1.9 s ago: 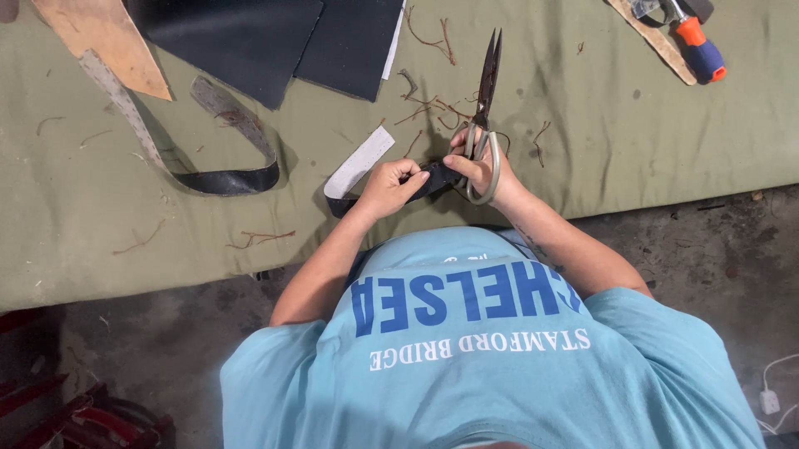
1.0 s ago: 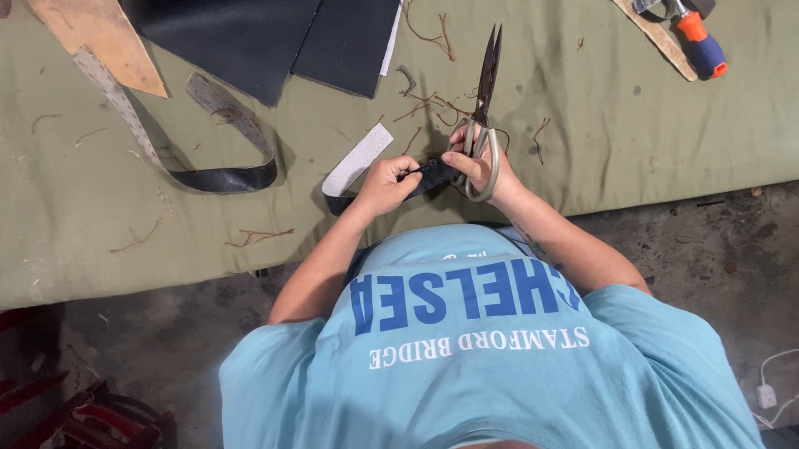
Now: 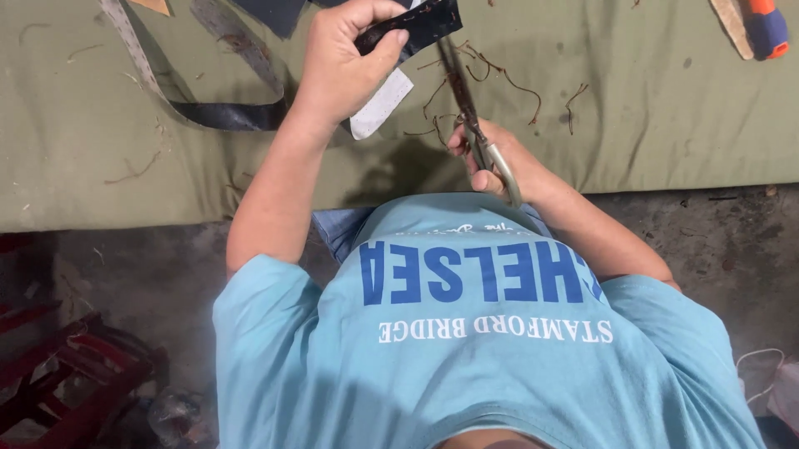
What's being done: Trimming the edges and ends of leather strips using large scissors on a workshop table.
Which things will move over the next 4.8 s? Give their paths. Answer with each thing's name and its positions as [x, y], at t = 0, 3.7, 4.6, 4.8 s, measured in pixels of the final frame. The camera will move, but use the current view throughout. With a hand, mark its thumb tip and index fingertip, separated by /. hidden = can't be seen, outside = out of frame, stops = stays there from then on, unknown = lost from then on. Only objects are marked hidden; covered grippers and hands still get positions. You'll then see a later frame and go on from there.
large metal scissors: [473, 125] [494, 19] [499, 18] [494, 34]
black leather strip with white backing: [356, 81] [351, 134] stops
left hand: [401, 32]/[410, 26] [366, 71]/[365, 71] [360, 53]/[354, 71] [361, 56]/[357, 66]
right hand: [483, 181]/[455, 149] outside [525, 52]/[541, 7] [519, 72]/[529, 32]

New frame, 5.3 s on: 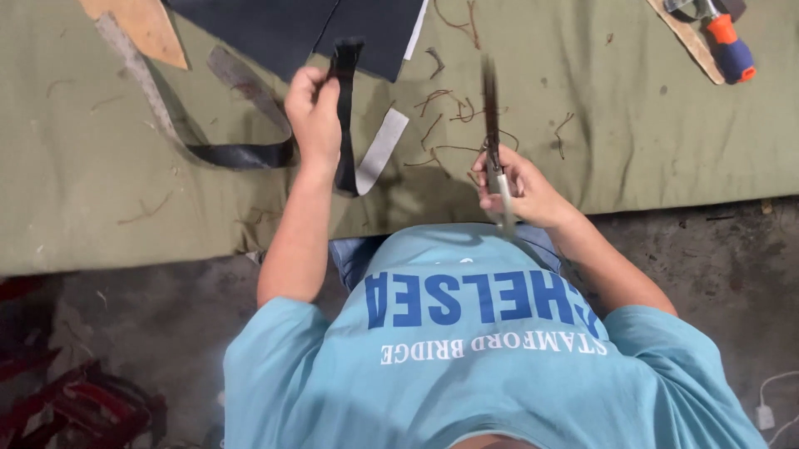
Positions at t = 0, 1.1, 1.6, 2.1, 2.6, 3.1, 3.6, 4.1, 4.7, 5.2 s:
large metal scissors: [493, 156] [499, 121] [498, 94] [521, 113] [435, 163] [436, 159] [454, 144] [500, 101] [506, 99] [500, 99]
black leather strip with white backing: [346, 162] [417, 112] [433, 120] [371, 145] [384, 116] [391, 127] [401, 121] [411, 132] [441, 139] [437, 133]
left hand: [331, 81]/[331, 86] [428, 98]/[438, 89] [441, 106]/[449, 94] [362, 90]/[354, 90] [363, 82]/[358, 74] [385, 86]/[381, 62] [397, 89]/[398, 73] [436, 108]/[437, 101] [458, 117]/[469, 113] [453, 109]/[465, 108]
right hand: [481, 203]/[479, 173] [477, 120]/[484, 112] [469, 98]/[484, 86] [481, 133]/[488, 125] [462, 213]/[415, 191] [464, 200]/[417, 191] [479, 191]/[429, 181] [458, 105]/[473, 82] [477, 113]/[493, 105] [478, 113]/[489, 111]

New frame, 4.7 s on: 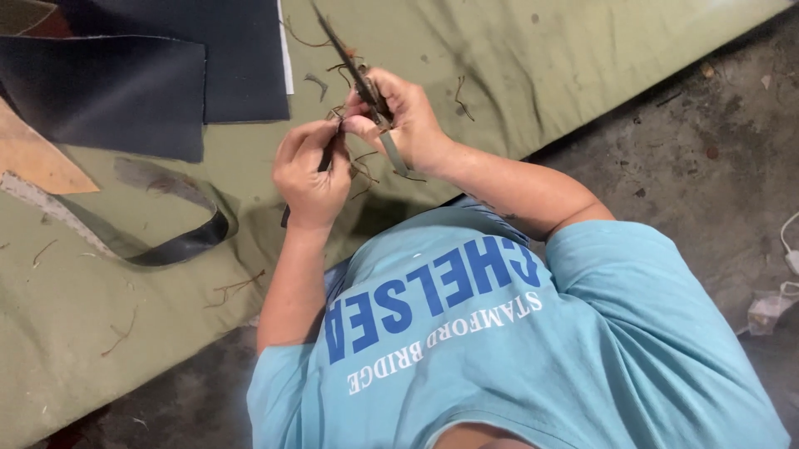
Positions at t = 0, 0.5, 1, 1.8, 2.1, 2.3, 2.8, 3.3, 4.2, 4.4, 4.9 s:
large metal scissors: [370, 95] [364, 97] [377, 93] [367, 125] [326, 188] [322, 190] [327, 192] [327, 188] [373, 105] [387, 81] [384, 113]
black leather strip with white backing: [325, 158] [318, 155] [325, 143] [218, 190] [231, 215] [234, 199] [237, 182] [238, 179] [250, 158] [221, 188] [249, 188]
left hand: [333, 131]/[338, 124] [323, 126]/[331, 121] [315, 135]/[328, 130] [152, 143]/[168, 143] [168, 154]/[187, 149] [180, 151]/[197, 153] [189, 148]/[208, 148] [190, 147]/[207, 149] [230, 142]/[240, 149] [293, 145]/[288, 126] [327, 150]/[343, 156]
right hand: [345, 120]/[354, 108] [347, 120]/[354, 115] [350, 129]/[352, 119] [374, 198]/[351, 163] [384, 226]/[338, 220] [377, 223]/[340, 225] [374, 225]/[342, 225] [376, 221]/[342, 222] [375, 142]/[360, 144] [341, 121]/[345, 92] [352, 147]/[352, 119]

